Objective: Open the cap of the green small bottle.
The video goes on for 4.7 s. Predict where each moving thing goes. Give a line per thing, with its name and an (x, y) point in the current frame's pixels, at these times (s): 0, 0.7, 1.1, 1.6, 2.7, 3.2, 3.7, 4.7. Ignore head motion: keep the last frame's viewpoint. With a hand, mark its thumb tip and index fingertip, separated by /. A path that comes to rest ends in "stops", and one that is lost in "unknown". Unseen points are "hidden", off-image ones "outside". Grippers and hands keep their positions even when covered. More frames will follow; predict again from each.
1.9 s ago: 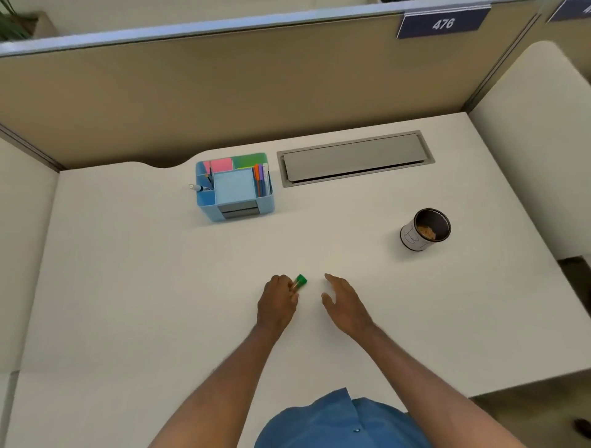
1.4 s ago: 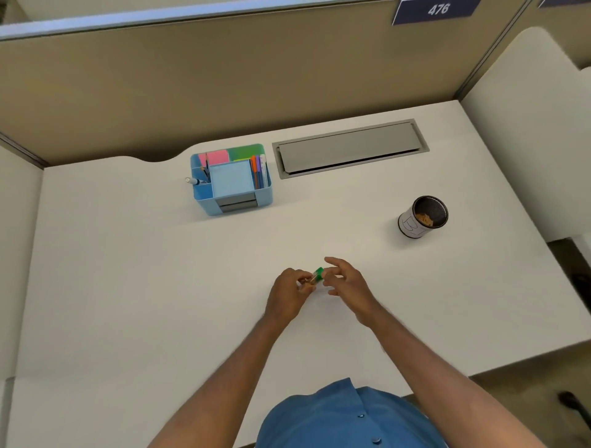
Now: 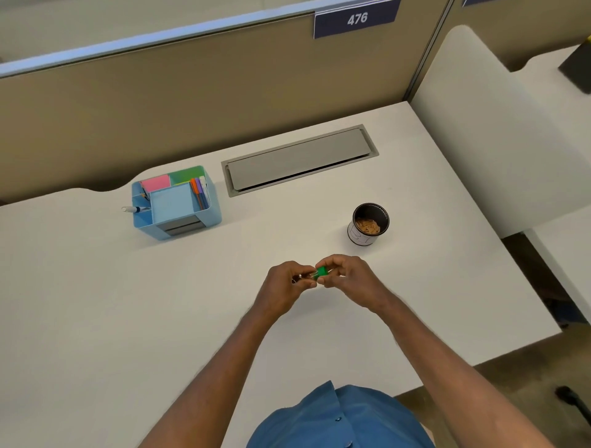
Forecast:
small clear bottle: (309, 276) (300, 281) (299, 281) stops
green bottle cap: (320, 272) (312, 277) (310, 278) (306, 278) (305, 278) (311, 274) stops
left hand: (314, 283)/(316, 273) (306, 287)/(308, 277) (302, 287)/(309, 281) (304, 289)/(306, 280) (302, 287)/(305, 275) (298, 288)/(299, 275) (298, 290)/(299, 277) (296, 291)/(295, 279)
right hand: (321, 281)/(317, 271) (310, 286)/(309, 276) (308, 287)/(306, 278) (305, 287)/(305, 278) (304, 285)/(304, 275) (310, 282)/(310, 269) stops

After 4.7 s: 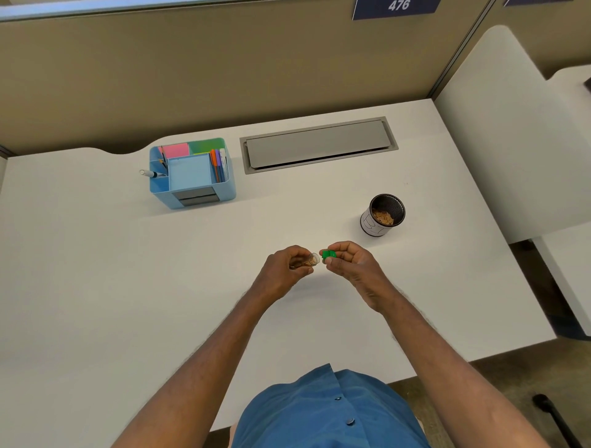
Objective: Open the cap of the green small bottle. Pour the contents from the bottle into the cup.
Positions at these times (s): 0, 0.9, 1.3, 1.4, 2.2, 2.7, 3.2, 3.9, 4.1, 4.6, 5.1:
small clear bottle: (309, 260) (304, 259) (312, 250) (326, 244) (410, 221) (411, 217) (399, 214) (403, 213) (408, 217) (383, 239) (350, 252)
green bottle cap: (329, 254) (321, 284) (321, 298) stops
left hand: (310, 270)/(310, 259) (307, 267)/(305, 255) (317, 258)/(318, 248) (330, 250)/(334, 240) (379, 229)/(366, 201) (395, 227)/(383, 195) (393, 226)/(379, 195) (392, 226)/(379, 196) (389, 226)/(372, 195) (392, 234)/(385, 226) (357, 249)/(355, 242)
right hand: (326, 264)/(328, 253) (322, 289)/(324, 283) (338, 265)/(343, 256) (339, 257)/(345, 243) (404, 229)/(412, 221) (415, 224)/(415, 216) (415, 222)/(408, 210) (411, 220)/(406, 208) (406, 224)/(410, 216) (384, 242)/(384, 239) (348, 259)/(351, 254)

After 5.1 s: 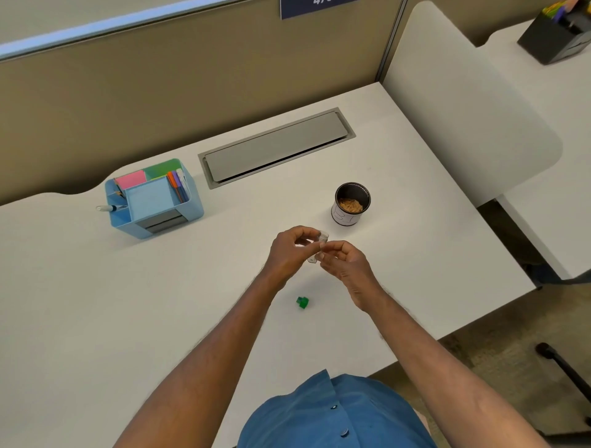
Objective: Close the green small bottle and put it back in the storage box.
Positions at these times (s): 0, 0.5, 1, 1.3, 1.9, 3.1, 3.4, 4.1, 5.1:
small clear bottle: (319, 248) (262, 285) (233, 297) (217, 297) (198, 299) (184, 288) (182, 285) (178, 283) (162, 267)
green bottle cap: (303, 302) (300, 304) (260, 290) (228, 288) (204, 296) (190, 283) (186, 282) (186, 278) (164, 258)
left hand: (324, 243)/(321, 237) (265, 285)/(263, 278) (238, 303)/(237, 294) (221, 303)/(220, 291) (206, 303)/(205, 290) (191, 293)/(191, 278) (188, 290)/(188, 275) (185, 287)/(184, 273) (168, 270)/(166, 257)
right hand: (318, 255)/(321, 249) (296, 312)/(300, 297) (254, 299)/(262, 286) (226, 297)/(226, 283) (207, 302)/(202, 289) (195, 289)/(193, 279) (192, 292)/(187, 277) (193, 285)/(188, 274) (166, 262)/(166, 258)

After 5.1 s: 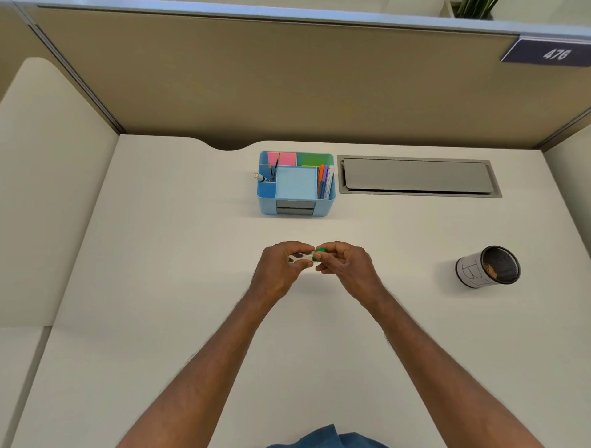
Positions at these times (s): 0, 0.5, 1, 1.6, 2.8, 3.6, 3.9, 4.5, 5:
small clear bottle: (305, 256) (303, 256) (303, 259) (305, 261) (306, 266) (287, 188) (271, 182) hidden hidden
green bottle cap: (319, 251) (320, 253) (319, 256) (321, 258) (320, 261) (303, 185) (282, 178) (267, 191) hidden
left hand: (310, 262)/(311, 248) (310, 262)/(311, 246) (310, 265)/(310, 249) (312, 267)/(313, 251) (313, 269)/(313, 252) (258, 197)/(251, 190) (259, 192)/(254, 186) stops
right hand: (315, 255)/(314, 250) (323, 261)/(319, 246) (322, 265)/(318, 250) (320, 263)/(320, 253) (320, 267)/(318, 258) (298, 190)/(297, 178) (278, 182)/(275, 169) (265, 194)/(266, 189) (269, 198)/(265, 190)

